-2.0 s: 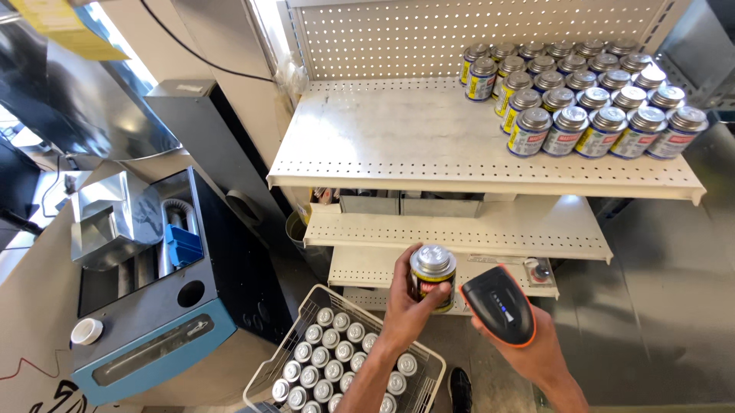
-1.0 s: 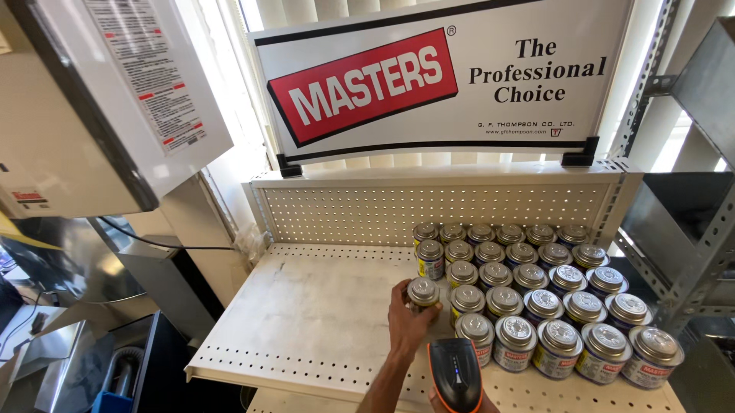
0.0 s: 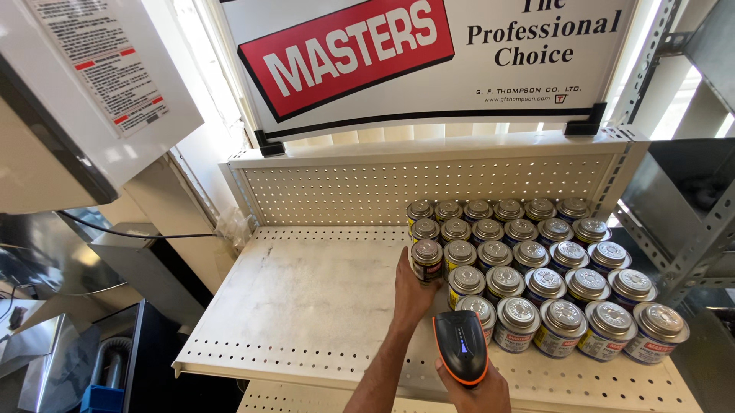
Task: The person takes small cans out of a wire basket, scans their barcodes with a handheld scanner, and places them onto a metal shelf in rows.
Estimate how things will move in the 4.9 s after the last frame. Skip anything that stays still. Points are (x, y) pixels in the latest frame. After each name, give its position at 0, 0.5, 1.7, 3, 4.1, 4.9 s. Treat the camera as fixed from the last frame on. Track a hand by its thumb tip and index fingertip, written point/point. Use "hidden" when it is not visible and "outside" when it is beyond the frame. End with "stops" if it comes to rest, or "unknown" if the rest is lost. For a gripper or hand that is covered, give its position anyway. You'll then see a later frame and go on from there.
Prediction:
black and orange barcode scanner: (461, 345) (432, 406) outside outside outside hidden
small can with silver lid: hidden hidden outside outside outside (435, 300)
left hand: (439, 282)/(407, 249) (409, 392)/(376, 339) outside outside outside (461, 319)/(422, 286)
right hand: (440, 366)/(458, 354) outside outside outside outside unknown

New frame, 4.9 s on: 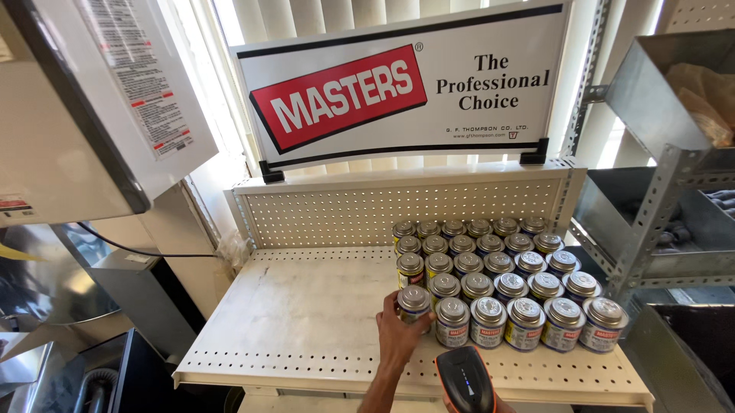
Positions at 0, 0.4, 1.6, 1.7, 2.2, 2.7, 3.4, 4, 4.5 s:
left hand: (434, 318)/(402, 293) (426, 306)/(398, 282) outside outside outside outside outside outside outside

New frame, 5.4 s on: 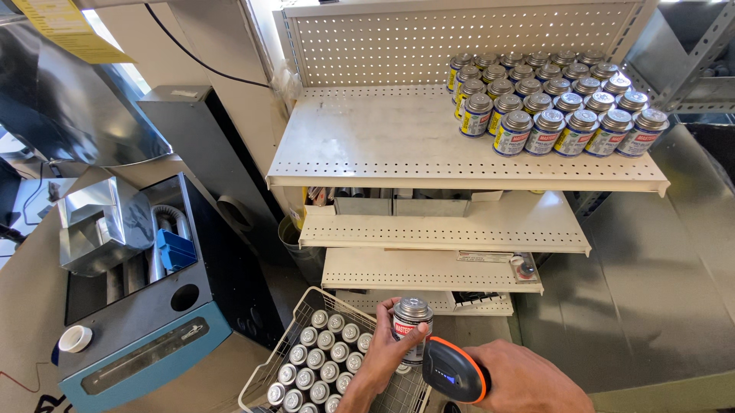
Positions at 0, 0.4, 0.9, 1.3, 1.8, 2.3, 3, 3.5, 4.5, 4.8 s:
black and orange barcode scanner: (454, 369) (456, 349) (505, 264) (507, 220) (505, 195) (502, 183) (473, 226) (411, 368) outside (438, 391)
small can with silver lid: (411, 329) (406, 321) (453, 236) (482, 149) (482, 131) (478, 135) stops
small can with blue and yellow label: (402, 366) (402, 366) (402, 366) (402, 366) (402, 366) (402, 366) (402, 366) (402, 366) (396, 366) (388, 356)
left hand: (423, 323)/(403, 303) (416, 317)/(400, 293) (470, 234)/(444, 211) (502, 153)/(471, 132) (503, 136)/(471, 117) (488, 146)/(467, 124) (459, 220)/(436, 191) (401, 384)/(390, 359) (395, 380)/(391, 349) (391, 360)/(374, 335)
right hand: (464, 400)/(471, 392) (454, 378)/(453, 352) (487, 280)/(500, 260) (497, 230)/(506, 220) (497, 205)/(504, 193) (493, 194)/(499, 188) (461, 240)/(466, 238) (404, 386)/(407, 378) outside (430, 411)/(433, 391)

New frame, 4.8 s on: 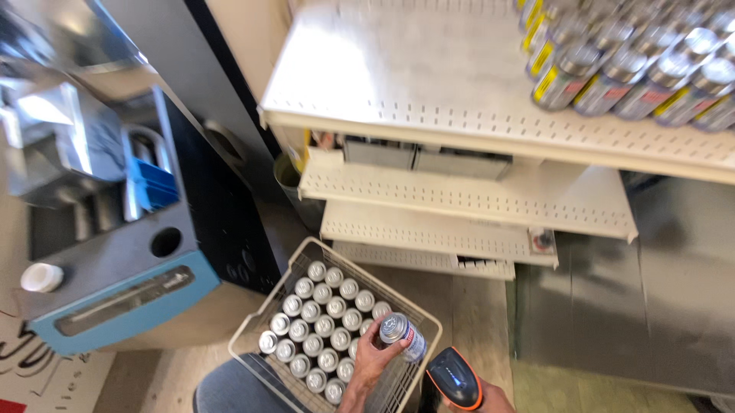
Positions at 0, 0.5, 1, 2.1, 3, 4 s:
black and orange barcode scanner: (455, 379) (485, 398) (494, 405) (490, 404) (545, 255) (537, 77)
small can with blue and yellow label: (402, 336) (417, 322) (432, 332) (426, 361) (491, 247) outside
left hand: (407, 343)/(387, 309) (413, 328)/(410, 283) (430, 331)/(431, 293) (441, 352)/(432, 314) (508, 240)/(474, 207) outside
right hand: (445, 400)/(448, 375) outside/(471, 407) outside outside (516, 278)/(527, 264) (516, 95)/(520, 90)

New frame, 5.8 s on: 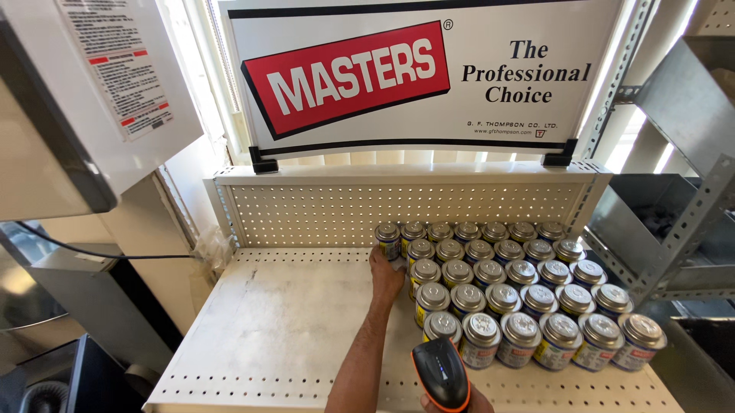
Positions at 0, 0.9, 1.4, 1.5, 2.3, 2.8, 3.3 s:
black and orange barcode scanner: (441, 374) outside outside outside outside outside outside
left hand: (402, 266)/(378, 244) outside outside outside outside outside outside
right hand: (430, 397)/(431, 372) outside outside outside outside outside outside

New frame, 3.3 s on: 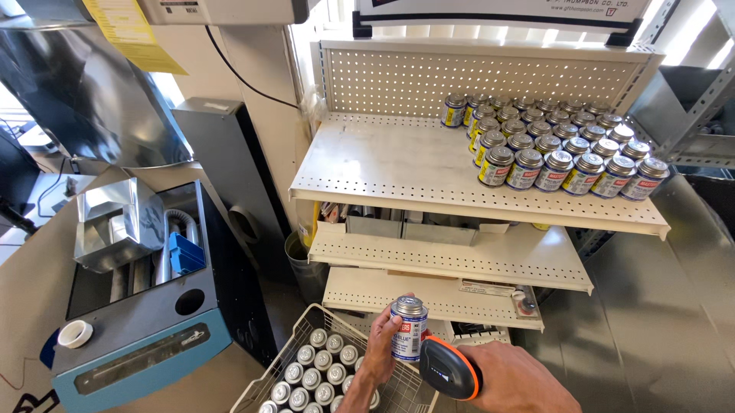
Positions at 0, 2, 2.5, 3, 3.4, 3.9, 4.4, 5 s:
black and orange barcode scanner: (449, 368) hidden hidden (490, 203) (481, 240) (431, 357) outside outside
small can with blue and yellow label: (408, 328) (458, 126) stops
left hand: (401, 319)/(412, 296) (475, 125)/(451, 111) (476, 126)/(450, 111) (472, 144)/(447, 133) (459, 214)/(444, 193) (413, 360)/(401, 335) outside/(366, 391) (371, 410)/(364, 380)

